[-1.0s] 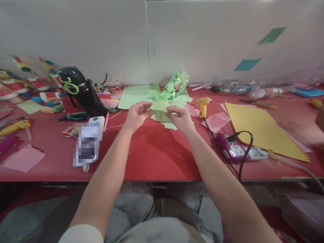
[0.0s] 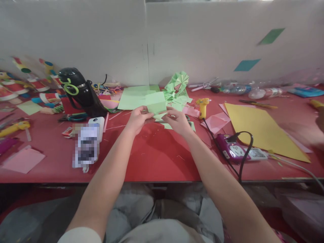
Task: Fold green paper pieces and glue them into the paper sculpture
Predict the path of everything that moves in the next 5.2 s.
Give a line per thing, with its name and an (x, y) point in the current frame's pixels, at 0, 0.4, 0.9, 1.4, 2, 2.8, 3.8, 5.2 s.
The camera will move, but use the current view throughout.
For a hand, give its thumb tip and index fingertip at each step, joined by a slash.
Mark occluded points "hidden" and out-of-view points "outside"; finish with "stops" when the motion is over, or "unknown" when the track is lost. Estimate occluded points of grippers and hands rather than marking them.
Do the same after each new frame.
light green folded paper piece: (156, 105) (159, 109) (160, 109) (160, 110) (160, 109) (162, 108) (160, 107) (160, 114)
left hand: (156, 114)/(151, 110) (162, 118)/(158, 113) (163, 117)/(158, 114) (163, 114)/(160, 111) (163, 118)/(160, 112) (162, 116)/(155, 115) (163, 112)/(160, 111) (153, 118)/(160, 118)
right hand: (161, 116)/(159, 117) (165, 111)/(171, 109) (167, 108)/(168, 114) (167, 108)/(166, 114) (168, 106)/(168, 114) (170, 105)/(170, 113) (170, 104)/(167, 111) (165, 112)/(166, 109)

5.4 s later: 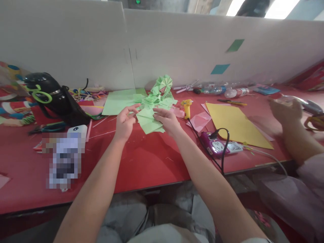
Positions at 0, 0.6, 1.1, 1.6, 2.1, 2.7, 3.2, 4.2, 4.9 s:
light green folded paper piece: (148, 120) (148, 124) (148, 124) (146, 123) (145, 118) (142, 107) (146, 111) stops
left hand: (138, 118)/(139, 114) (147, 118)/(144, 114) (144, 114)/(143, 114) (140, 110)/(139, 111) (136, 112)/(138, 111) (138, 112)/(130, 111) (145, 116)/(139, 113) (147, 121)/(144, 116) (145, 115)/(142, 113)
right hand: (153, 115)/(152, 110) (147, 120)/(150, 123) (150, 117)/(152, 121) (148, 117)/(152, 122) (150, 116)/(150, 118) (152, 112)/(151, 114) (153, 111)/(154, 118) (153, 113)/(155, 118) (151, 110)/(151, 118)

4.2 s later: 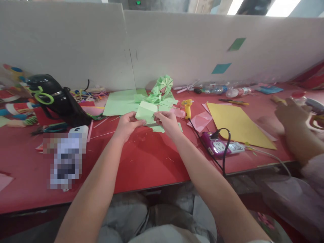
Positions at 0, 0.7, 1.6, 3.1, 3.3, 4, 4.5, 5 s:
light green folded paper piece: (146, 112) (148, 111) (147, 111) (149, 116) (149, 115) (152, 112) (152, 112) (142, 123)
left hand: (148, 122)/(144, 116) (146, 115)/(143, 113) (149, 118)/(144, 115) (147, 121)/(144, 114) (148, 120)/(145, 115) (119, 141)/(119, 133) (81, 176)/(67, 159) (105, 159)/(101, 144)
right hand: (154, 113)/(156, 118) (152, 111)/(152, 119) (153, 113)/(151, 112) (156, 112)/(156, 110) (154, 111)/(156, 108) (153, 114)/(154, 111) (152, 115)/(156, 114) (142, 129)/(145, 124)

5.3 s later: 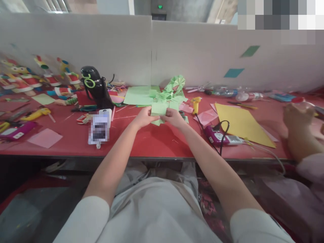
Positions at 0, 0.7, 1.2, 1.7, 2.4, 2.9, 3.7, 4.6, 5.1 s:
light green folded paper piece: (159, 110) (160, 116) stops
left hand: (162, 118)/(159, 111) (159, 121)/(159, 115) (159, 119)/(156, 112) (158, 119)/(157, 116) (154, 114)/(154, 112) (157, 117)/(154, 112) (158, 117)/(156, 114) (155, 115)/(155, 114) (156, 115)/(157, 113)
right hand: (158, 117)/(159, 112) (166, 114)/(168, 111) (165, 113)/(168, 113) (166, 113)/(168, 114) (169, 109)/(166, 117) (165, 115)/(169, 118) (160, 118)/(158, 112) (161, 120)/(155, 115) (160, 118)/(158, 117)

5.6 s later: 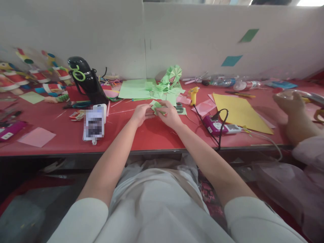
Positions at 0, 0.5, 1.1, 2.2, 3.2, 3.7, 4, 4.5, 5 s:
light green folded paper piece: (156, 107) (156, 106) (159, 107) (161, 110) (163, 110) (156, 106) (160, 107) (157, 108) (162, 108)
left hand: (152, 106)/(154, 106) (152, 106)/(153, 106) (154, 109)/(154, 107) (154, 111)/(154, 108) (159, 113)/(157, 110) (151, 108)/(153, 105) (152, 107)/(157, 103) (148, 105)/(154, 102) (154, 106)/(157, 102)
right hand: (158, 111)/(154, 110) (158, 111)/(154, 111) (157, 110)/(156, 110) (157, 111)/(156, 110) (157, 112)/(166, 93) (160, 110)/(159, 106) (158, 114)/(158, 112) (156, 116)/(157, 113) (160, 111)/(161, 107)

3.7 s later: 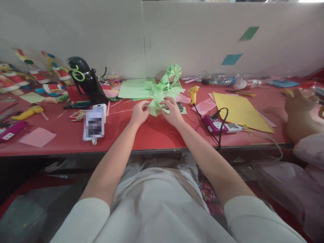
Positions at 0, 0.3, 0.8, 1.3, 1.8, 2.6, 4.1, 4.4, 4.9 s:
light green folded paper piece: (156, 106) (160, 107) (157, 108) (162, 108) (166, 108) (170, 108) (158, 105) stops
left hand: (151, 108)/(152, 105) (152, 106)/(156, 102) (148, 104)/(154, 101) (154, 106)/(157, 102) (159, 110)/(163, 107) (161, 111)/(168, 108) (153, 107)/(152, 105) (156, 108)/(153, 103) (158, 109)/(154, 104)
right hand: (160, 109)/(159, 105) (158, 113)/(158, 111) (155, 115)/(156, 113) (160, 111)/(161, 107) (162, 110)/(163, 110) (164, 109)/(164, 107) (160, 106)/(161, 105) (158, 106)/(160, 106) (156, 110)/(158, 106)

